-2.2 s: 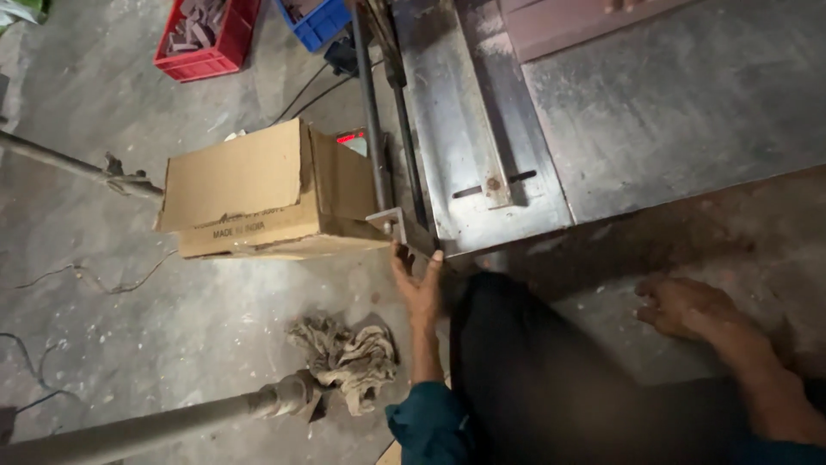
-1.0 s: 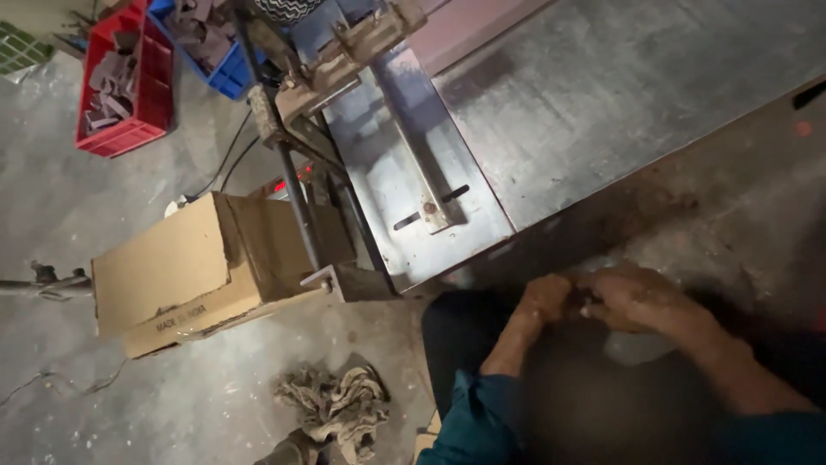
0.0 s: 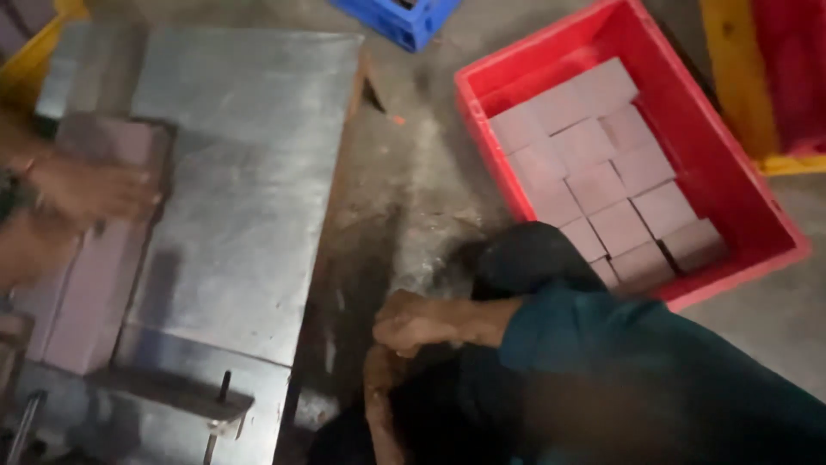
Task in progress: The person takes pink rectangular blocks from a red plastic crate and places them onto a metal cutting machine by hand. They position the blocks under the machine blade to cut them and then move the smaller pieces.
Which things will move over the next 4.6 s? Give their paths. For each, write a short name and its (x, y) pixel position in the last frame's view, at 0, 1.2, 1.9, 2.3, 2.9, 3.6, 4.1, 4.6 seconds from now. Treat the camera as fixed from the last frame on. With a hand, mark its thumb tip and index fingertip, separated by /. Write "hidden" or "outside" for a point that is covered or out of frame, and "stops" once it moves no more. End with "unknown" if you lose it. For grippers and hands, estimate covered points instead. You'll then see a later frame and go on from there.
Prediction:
left hand: (391, 350)/(386, 351) (392, 336)/(381, 325) (387, 334)/(380, 323) (383, 334)/(376, 320) (372, 340)/(361, 323) (281, 424)/(281, 382) (277, 440)/(274, 388) (299, 369)/(318, 337)
right hand: (399, 355)/(403, 341) (391, 354)/(386, 341) (391, 352)/(376, 332) (390, 347)/(373, 328) (389, 350)/(372, 329) (295, 378)/(274, 360) (209, 374)/(197, 349) (412, 344)/(395, 334)

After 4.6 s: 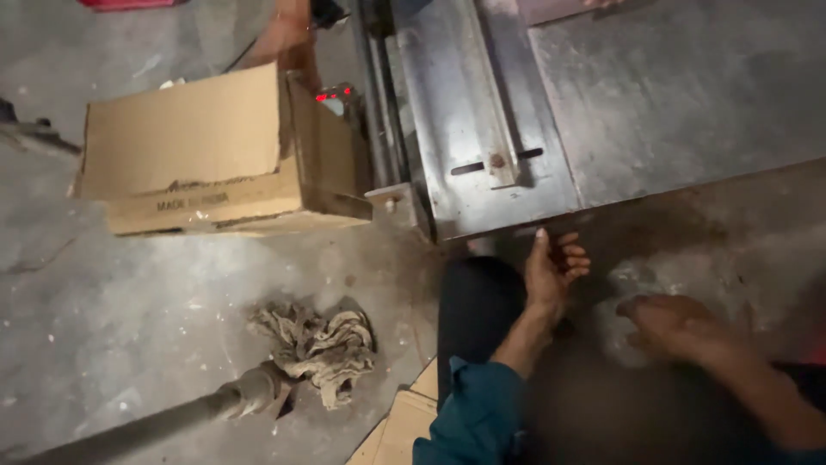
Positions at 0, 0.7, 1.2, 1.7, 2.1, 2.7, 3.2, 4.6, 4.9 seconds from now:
left hand: (542, 234)/(574, 238) (616, 298)/(616, 300) (610, 293)/(603, 290) (589, 270)/(589, 268) (615, 270)/(614, 269) (600, 279)/(600, 276) (606, 266)/(605, 263) (610, 257)/(618, 254) (636, 283)/(636, 285)
right hand: (627, 336)/(617, 312) (616, 344)/(626, 330) (647, 358)/(666, 357) (643, 341)/(659, 346) (613, 338)/(621, 324) (607, 325)/(609, 315) (610, 298)/(610, 284) outside outside

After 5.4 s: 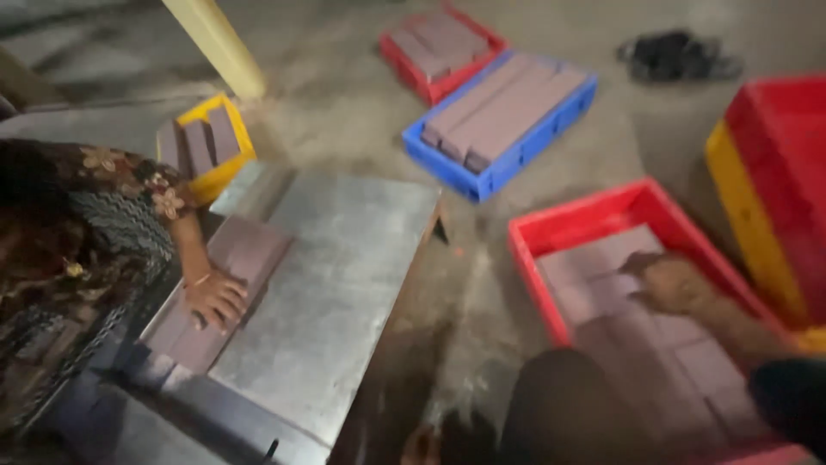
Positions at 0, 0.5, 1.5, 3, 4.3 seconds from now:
pink block: (638, 275) (670, 265) stops
left hand: (428, 408)/(430, 409) (441, 410)/(439, 405) (427, 425)/(420, 417) (413, 416)/(427, 403) (418, 422)/(423, 417)
right hand: (630, 297)/(619, 269) (436, 369)/(423, 352) (438, 425)/(411, 413) (446, 427)/(433, 423) (432, 433)/(404, 417)

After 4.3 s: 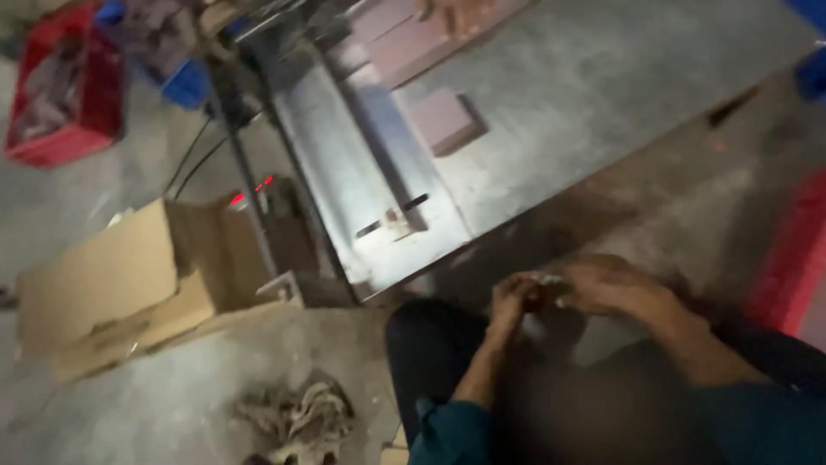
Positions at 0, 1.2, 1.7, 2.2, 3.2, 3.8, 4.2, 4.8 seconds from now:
pink block: (441, 120) (819, 240) outside (810, 369) hidden hidden hidden hidden
left hand: (533, 279)/(538, 278) (533, 284)/(537, 282) (558, 294)/(561, 295) (561, 301)/(558, 301) (557, 301)/(553, 294) (565, 301)/(563, 294) stops
right hand: (562, 305)/(542, 271) outside outside outside (737, 275)/(743, 243) (581, 309)/(576, 285) (579, 310)/(572, 277) (579, 309)/(574, 276)

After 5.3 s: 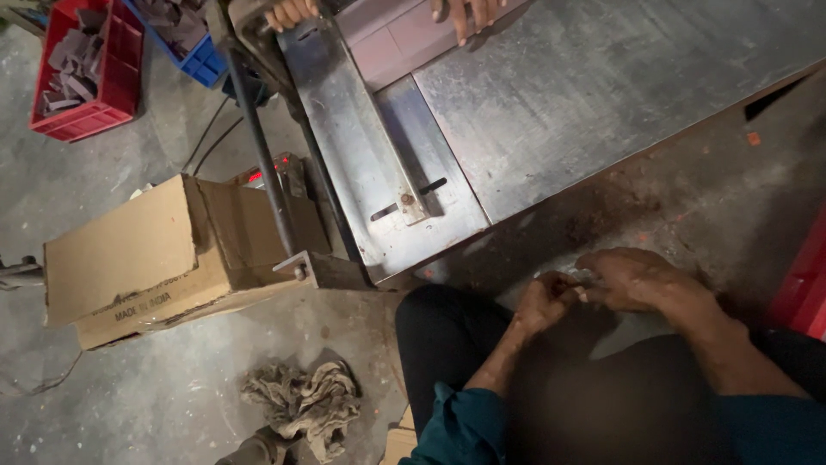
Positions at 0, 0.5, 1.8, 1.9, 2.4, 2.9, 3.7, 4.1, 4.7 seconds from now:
pink block: hidden hidden (416, 117) (421, 124) (491, 208) (630, 303) outside outside outside
pink block: hidden hidden (435, 164) (436, 171) (466, 272) (581, 347) (661, 366) (661, 362) hidden
left hand: (577, 291)/(573, 284) (583, 289)/(578, 281) (487, 251)/(500, 231) (482, 254)/(496, 231) (494, 279)/(509, 252) (524, 323)/(556, 309) (588, 325)/(614, 317) (588, 325)/(613, 322) outside
right hand: (584, 296)/(583, 265) (589, 296)/(583, 270) (387, 134)/(407, 115) (391, 145)/(415, 126) (463, 214)/(490, 189) (625, 297)/(626, 252) outside outside outside

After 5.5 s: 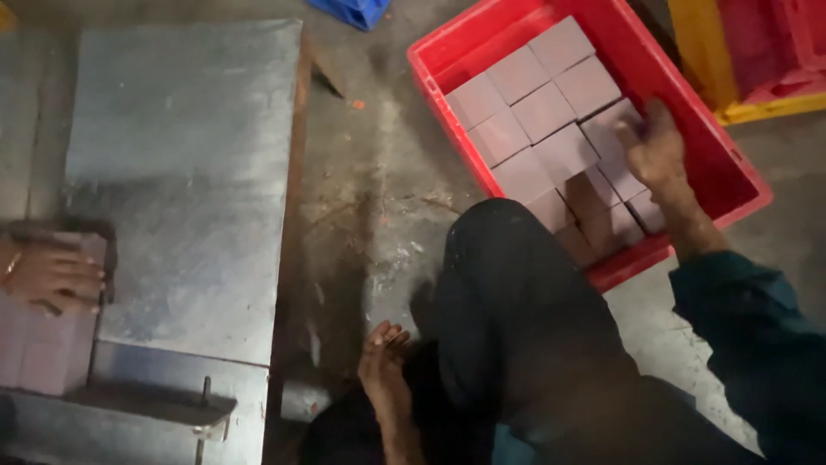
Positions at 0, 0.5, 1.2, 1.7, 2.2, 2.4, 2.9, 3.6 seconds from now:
pink block: (616, 132) (603, 154) stops
pink block: hidden (129, 351) (129, 351) (181, 351) (299, 359) (340, 348) (411, 373) (409, 372)
pink block: hidden (79, 340) (79, 340) (122, 346) (236, 341) (277, 322) (616, 202) (541, 247)
left hand: (376, 337)/(386, 323) (395, 317)/(402, 308) (258, 395)/(268, 378) (261, 408)/(260, 382) (309, 364)/(302, 351) (335, 368)/(334, 342) (390, 380)/(414, 339) (377, 375)/(404, 342)
right hand: (617, 130)/(651, 105) (625, 148)/(687, 118) (154, 389)/(125, 361) (85, 412)/(81, 376) (199, 387)/(185, 349) (259, 343)/(240, 307) (633, 201)/(621, 200) (550, 275)/(564, 223)

